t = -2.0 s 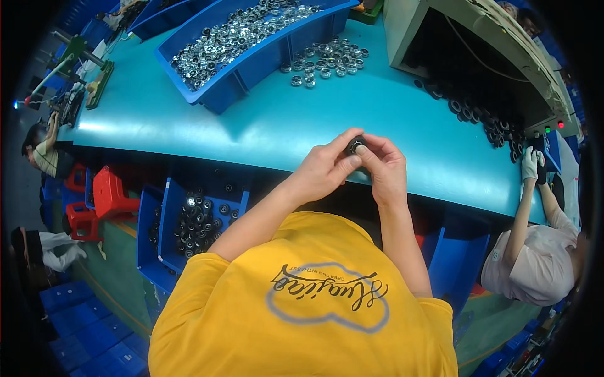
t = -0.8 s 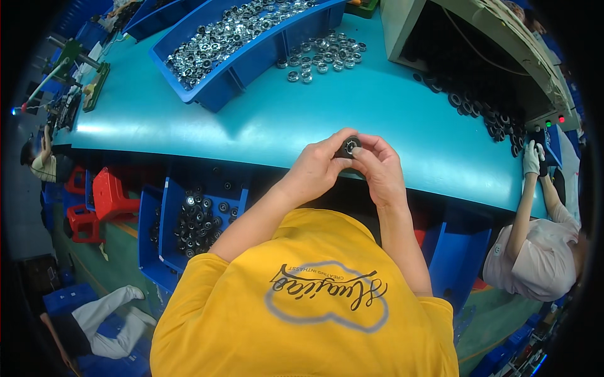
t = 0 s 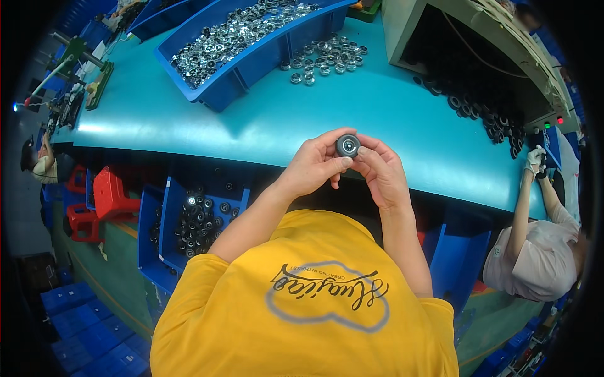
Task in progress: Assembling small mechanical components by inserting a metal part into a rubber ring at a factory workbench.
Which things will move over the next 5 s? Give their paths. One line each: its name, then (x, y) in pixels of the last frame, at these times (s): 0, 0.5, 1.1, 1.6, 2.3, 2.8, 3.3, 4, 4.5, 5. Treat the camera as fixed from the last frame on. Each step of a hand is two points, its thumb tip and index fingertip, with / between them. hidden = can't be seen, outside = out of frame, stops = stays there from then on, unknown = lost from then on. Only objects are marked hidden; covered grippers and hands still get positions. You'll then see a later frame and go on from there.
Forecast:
black rubber ring with metal hub: (348, 145) (347, 146) (346, 146) (343, 144) (342, 144) (343, 144) (247, 176) hidden hidden hidden
left hand: (350, 161)/(355, 133) (348, 162)/(352, 134) (346, 160)/(348, 132) (345, 161)/(346, 132) (342, 158)/(348, 134) (342, 153)/(348, 131) (245, 186)/(250, 167) (382, 143)/(390, 137) (391, 134)/(397, 131) (390, 135)/(397, 131)
right hand: (363, 148)/(355, 139) (360, 151)/(356, 139) (356, 152)/(353, 136) (356, 151)/(352, 138) (357, 149)/(352, 138) (348, 156)/(351, 139) (378, 130)/(377, 117) (412, 41)/(412, 28) (409, 12)/(418, 1) (405, 3)/outside

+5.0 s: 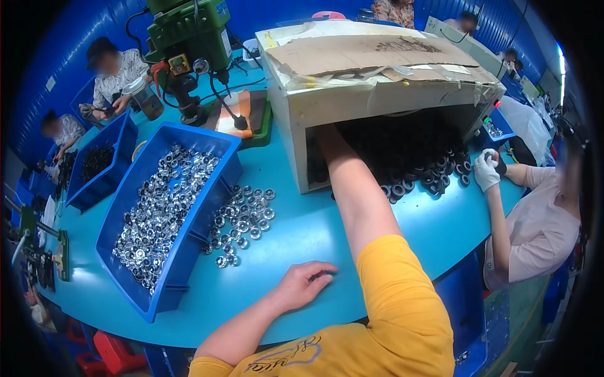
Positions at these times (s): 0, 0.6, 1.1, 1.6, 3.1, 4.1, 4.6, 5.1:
black rubber ring: hidden hidden hidden hidden (270, 247) (250, 237) (269, 240) (270, 242)
handful of black rubber rings: hidden (333, 153) (349, 175) (348, 187) (293, 204) (324, 188) hidden hidden
left hand: (329, 279)/(334, 270) (329, 277)/(335, 268) (328, 270)/(335, 262) (325, 270)/(331, 261) (274, 261)/(273, 224) (230, 232)/(250, 217) (248, 234)/(271, 222) (277, 255)/(269, 224)
right hand: (293, 101)/(297, 82) (330, 167)/(333, 138) (345, 191)/(354, 164) (347, 202)/(359, 177) (289, 213)/(285, 196) (327, 206)/(324, 200) (275, 208)/(268, 189) (289, 226)/(286, 209)

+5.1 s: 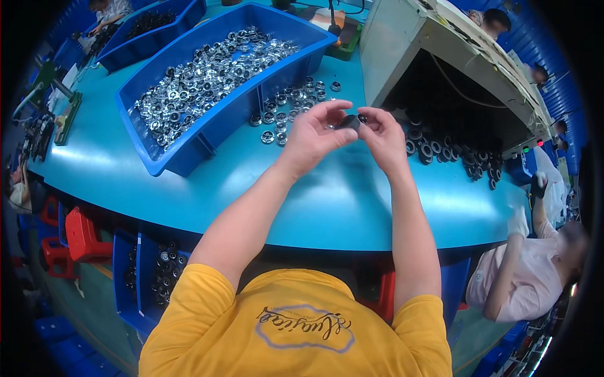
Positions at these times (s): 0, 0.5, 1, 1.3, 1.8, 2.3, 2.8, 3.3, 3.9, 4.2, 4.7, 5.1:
black rubber ring: (347, 123) (349, 134) (347, 138) (346, 135) (340, 124) (337, 121) stops
shiny metal hub: (363, 119) (355, 133) (362, 127) (366, 123) (374, 117) (374, 118) (370, 123) (372, 123) (364, 126) stops
left hand: (353, 137)/(351, 109) (358, 156)/(356, 120) (359, 157)/(353, 127) (356, 151)/(350, 124) (320, 110)/(347, 110) (318, 108)/(343, 107) (319, 109)/(343, 108) (315, 106)/(339, 109) (314, 106)/(342, 119) stops
right hand: (357, 126)/(359, 112) (357, 135)/(351, 120) (354, 133)/(346, 121) (355, 131)/(349, 118) (382, 117)/(370, 106) (387, 116)/(373, 105) (372, 128)/(372, 114) (376, 126)/(372, 113) (366, 130)/(365, 117) (366, 132)/(364, 117) unknown

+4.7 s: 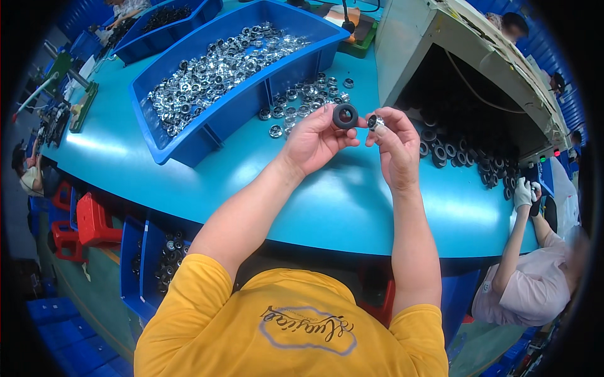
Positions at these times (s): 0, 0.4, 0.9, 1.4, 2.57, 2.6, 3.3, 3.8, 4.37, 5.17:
shiny metal hub: (374, 123) (374, 122) (374, 123) (372, 123) (370, 122) (370, 122) (356, 125) (352, 124) (345, 121) hidden
left hand: (324, 102)/(351, 113) (324, 102)/(349, 111) (326, 102)/(351, 113) (326, 101)/(348, 99) (321, 99)/(352, 114) (321, 100)/(353, 114) (337, 110)/(358, 114) (340, 111)/(361, 115) (348, 118)/(354, 110) (350, 129)/(356, 110)

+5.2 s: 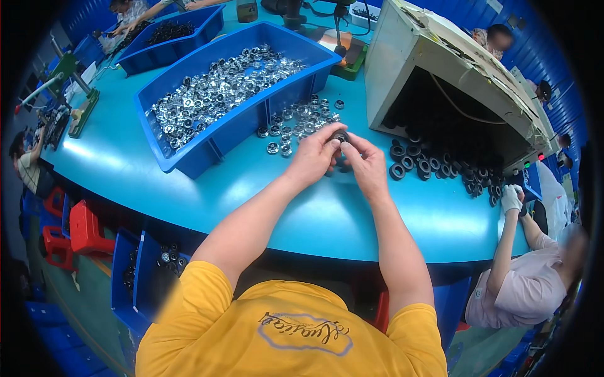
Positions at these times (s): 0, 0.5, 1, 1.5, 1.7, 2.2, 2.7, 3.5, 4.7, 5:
left hand: (339, 146)/(345, 128) (341, 158)/(344, 132) (340, 157)/(346, 135) (344, 162)/(348, 140) (340, 160)/(347, 139) (344, 159)/(349, 134) (346, 162)/(351, 137) (339, 161)/(346, 139) (350, 160)/(354, 133) (345, 149)/(349, 125)
right hand: (344, 147)/(342, 134) (340, 146)/(337, 141) (338, 146)/(335, 142) (346, 151)/(338, 144) (344, 151)/(337, 143) (346, 146)/(343, 141) (352, 148)/(345, 142) (343, 145)/(338, 143) (358, 142)/(353, 145) (356, 139)/(351, 143)

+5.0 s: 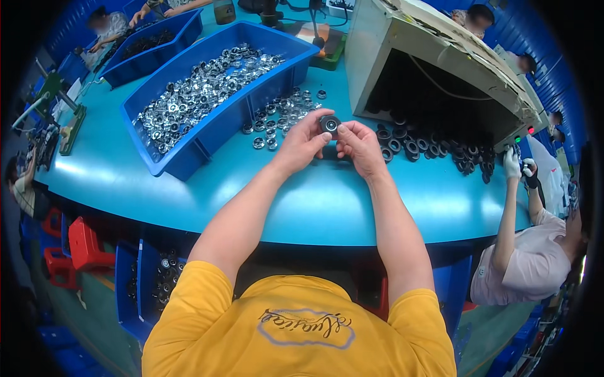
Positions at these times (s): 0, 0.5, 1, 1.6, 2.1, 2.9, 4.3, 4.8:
black rubber ring: (329, 125) (329, 132) (323, 138) (330, 137) (171, 245) hidden hidden hidden
shiny metal hub: (330, 125) (329, 132) (324, 138) (330, 137) (171, 246) hidden hidden hidden
black rubber ring: (386, 155) (386, 155) (386, 155) (386, 155) (386, 155) (295, 174) (294, 150) (302, 142)
shiny metal hub: hidden hidden hidden hidden hidden hidden (318, 113) (313, 143)
left hand: (331, 137)/(333, 113) (333, 144)/(334, 122) (335, 151)/(329, 129) (337, 152)/(336, 128) (184, 248)/(169, 234) (266, 170)/(295, 163) (291, 173)/(283, 143) (306, 155)/(298, 137)
right hand: (341, 126)/(336, 131) (338, 128)/(336, 138) (334, 128)/(329, 137) (347, 121)/(336, 137) (414, 146)/(411, 151) (294, 197)/(293, 171) (317, 113)/(318, 104) (319, 146)/(317, 137)

